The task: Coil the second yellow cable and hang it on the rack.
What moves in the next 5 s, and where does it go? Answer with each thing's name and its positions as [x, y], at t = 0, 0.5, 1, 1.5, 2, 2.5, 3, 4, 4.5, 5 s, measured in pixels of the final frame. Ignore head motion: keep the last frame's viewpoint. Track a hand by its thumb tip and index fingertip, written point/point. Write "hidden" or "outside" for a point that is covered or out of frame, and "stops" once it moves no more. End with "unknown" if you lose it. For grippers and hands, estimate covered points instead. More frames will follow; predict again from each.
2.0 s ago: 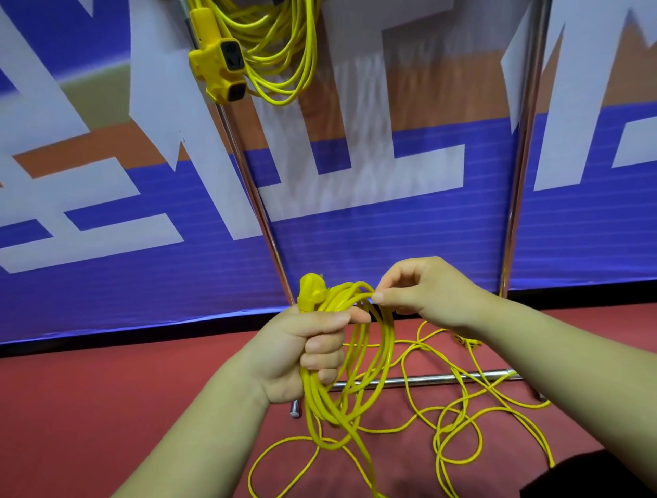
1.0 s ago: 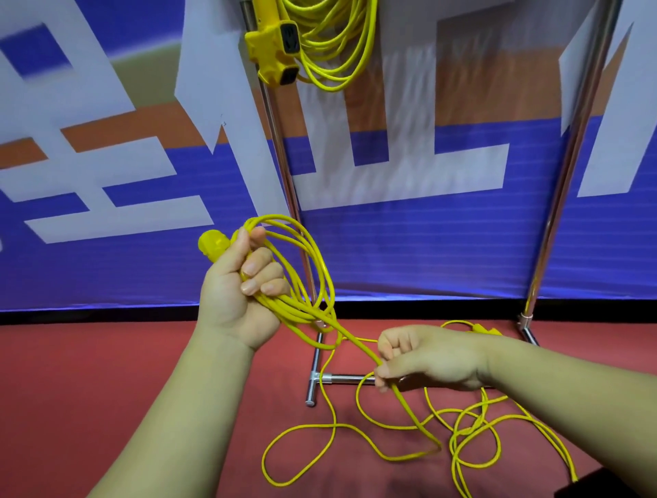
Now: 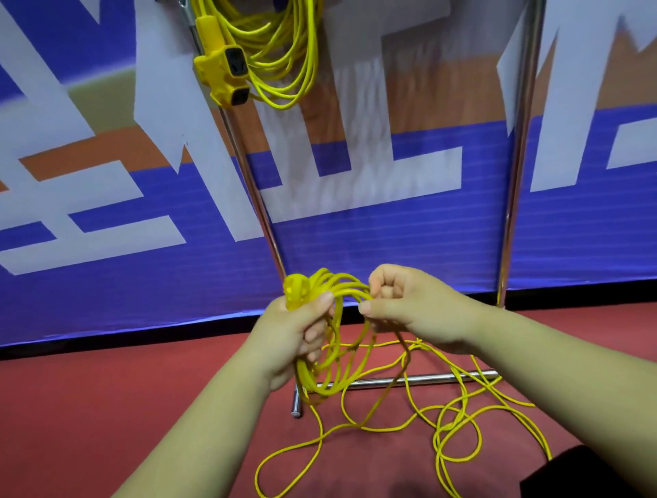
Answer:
yellow extension cable: [328, 334] [265, 324] [284, 325] [333, 334] [340, 348] [346, 357] [355, 347] [257, 298] [196, 319] [286, 334]
left hand: [331, 291]/[332, 312] [252, 271]/[261, 271] [291, 289]/[294, 309] [339, 304]/[353, 305] [344, 293]/[350, 314] [322, 296]/[334, 300] [341, 298]/[355, 304] [208, 250]/[218, 267] [138, 278]/[147, 290] [290, 303]/[300, 296]
right hand: [360, 308]/[372, 297] [380, 338]/[374, 330] [364, 314]/[361, 307] [370, 289]/[367, 286] [373, 292]/[371, 282] [353, 278]/[338, 259] [360, 262]/[347, 245] [283, 423]/[291, 384] [341, 387]/[365, 381] [352, 300]/[348, 302]

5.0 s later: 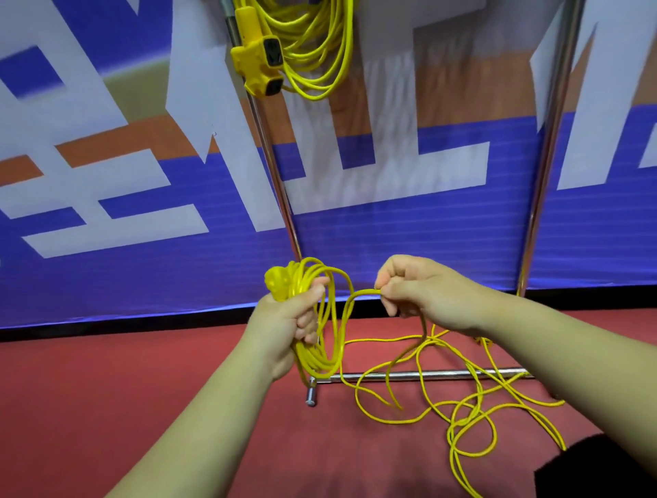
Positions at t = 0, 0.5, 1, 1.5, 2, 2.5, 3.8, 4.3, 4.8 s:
yellow extension cable: [316, 318] [364, 300] [302, 299] [344, 310] [384, 327] [387, 330] [299, 294] [265, 306] [346, 317]
left hand: [321, 289]/[328, 283] [365, 271]/[351, 282] [294, 260]/[296, 259] [350, 279]/[342, 298] [392, 300]/[402, 308] [399, 281]/[412, 295] [260, 242]/[268, 248] [273, 263]/[268, 271] [371, 299]/[369, 302]
right hand: [382, 287]/[378, 289] [412, 289]/[420, 275] [434, 312]/[433, 305] [414, 285]/[407, 281] [409, 268]/[407, 266] [413, 275]/[409, 274] [347, 366]/[366, 348] [393, 295]/[398, 292] [386, 282]/[385, 281]

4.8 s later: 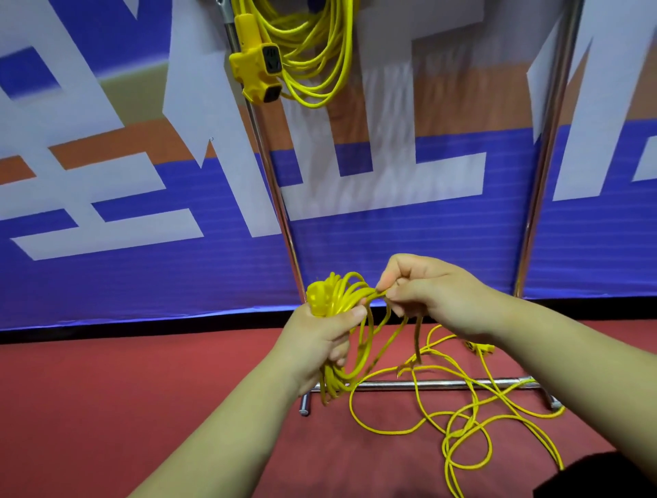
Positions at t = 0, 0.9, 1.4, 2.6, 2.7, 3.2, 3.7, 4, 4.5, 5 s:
yellow extension cable: [342, 329] [286, 303] [298, 314] [389, 335] [390, 340] [392, 353] [349, 313] [317, 304] [245, 319] [352, 319]
left hand: [367, 310]/[366, 313] [263, 258]/[271, 269] [290, 269]/[288, 284] [398, 297]/[407, 304] [396, 297]/[411, 305] [408, 312]/[420, 317] [350, 263]/[348, 274] [291, 242]/[293, 254] [248, 271]/[249, 276] [376, 307]/[377, 313]
right hand: [383, 293]/[381, 292] [421, 321]/[424, 312] [401, 314]/[389, 306] [413, 277]/[406, 277] [410, 279]/[402, 280] [393, 290]/[397, 286] [402, 311]/[399, 296] [376, 372]/[385, 346] [380, 319]/[382, 320] [382, 290]/[378, 290]

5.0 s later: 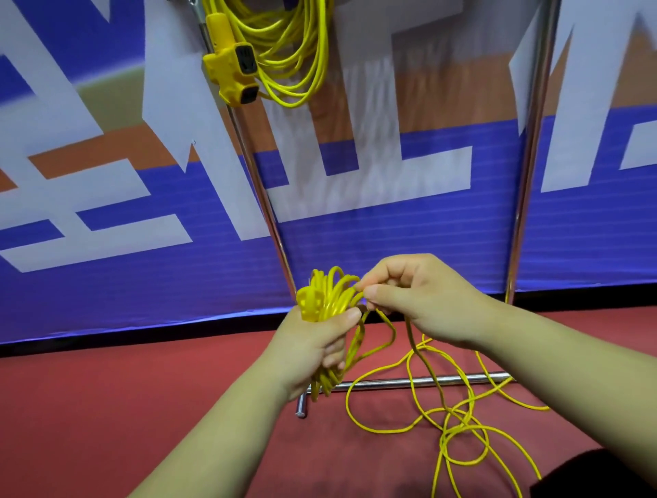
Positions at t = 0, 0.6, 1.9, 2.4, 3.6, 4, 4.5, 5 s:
yellow extension cable: [334, 323] [272, 306] [351, 337] [368, 348] [269, 318] [252, 325] [335, 326] [268, 306]
left hand: [359, 310]/[360, 315] [258, 258]/[262, 264] [368, 310]/[379, 318] [382, 302]/[394, 309] [249, 262]/[255, 266] [253, 278]/[256, 278] [362, 319]/[356, 331] [255, 262]/[252, 279]
right hand: [364, 292]/[359, 293] [414, 319]/[411, 313] [391, 280]/[383, 280] [385, 285]/[385, 279] [336, 375]/[354, 360] [384, 320]/[384, 319] [371, 300]/[371, 299] [414, 330]/[411, 319]

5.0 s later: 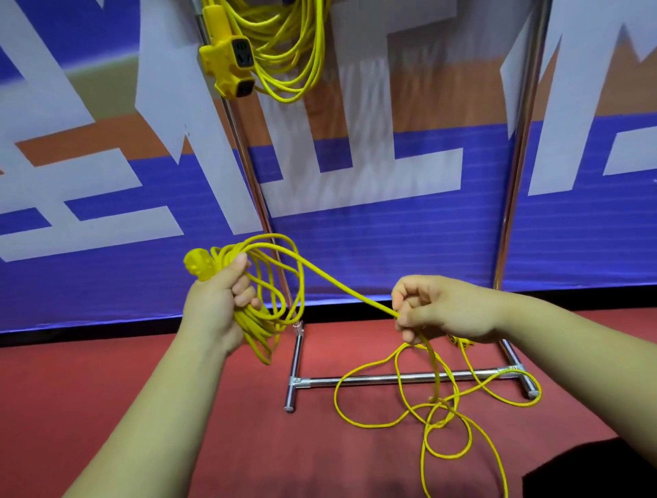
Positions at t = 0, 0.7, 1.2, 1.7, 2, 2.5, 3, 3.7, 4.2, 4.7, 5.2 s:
yellow extension cable: [259, 298] [289, 313] [336, 328] [356, 335] [355, 345] [348, 347] [279, 304] [220, 329] [201, 326] [269, 320] [310, 314]
left hand: [247, 254]/[244, 270] [286, 272]/[284, 289] [343, 296]/[352, 305] [366, 299]/[380, 303] [362, 291]/[374, 305] [365, 299]/[371, 301] [255, 245]/[262, 250] [198, 269]/[204, 275] [173, 267]/[176, 271] [264, 265]/[263, 276] [313, 273]/[317, 283]
right hand: [401, 324]/[399, 313] [382, 299]/[371, 293] [382, 274]/[383, 270] [381, 281]/[375, 276] [376, 284]/[379, 283] [365, 279]/[393, 279] [341, 327]/[355, 343] [363, 364]/[387, 377] [406, 380]/[426, 388] [441, 303]/[437, 307] [409, 300]/[402, 291]

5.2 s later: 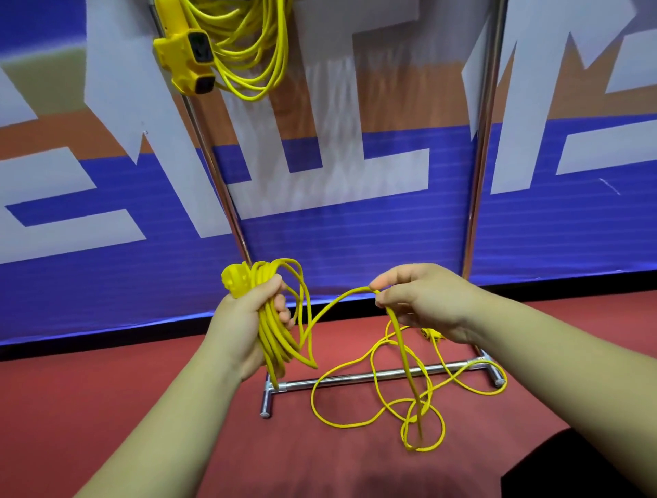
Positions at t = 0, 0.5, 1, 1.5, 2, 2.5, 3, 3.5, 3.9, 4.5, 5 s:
yellow extension cable: [279, 320] [318, 334] [336, 342] [330, 346] [344, 355] [341, 355] [339, 356] [332, 364] [339, 361] [340, 381] [349, 362]
left hand: [281, 277]/[285, 288] [330, 298]/[336, 309] [344, 299]/[354, 313] [335, 305]/[332, 299] [356, 320]/[364, 310] [346, 305]/[368, 298] [352, 315]/[360, 310] [319, 341]/[314, 327] [316, 330]/[294, 318] [325, 353]/[317, 334] [322, 317]/[302, 280]
right hand: [379, 301]/[372, 293] [369, 296]/[365, 289] [366, 297]/[363, 287] [375, 294]/[386, 289] [375, 287]/[383, 285] [364, 285]/[365, 281] [360, 289]/[370, 282] [353, 332]/[326, 266] [354, 324]/[324, 248] [350, 331]/[297, 272] [355, 312]/[318, 260]

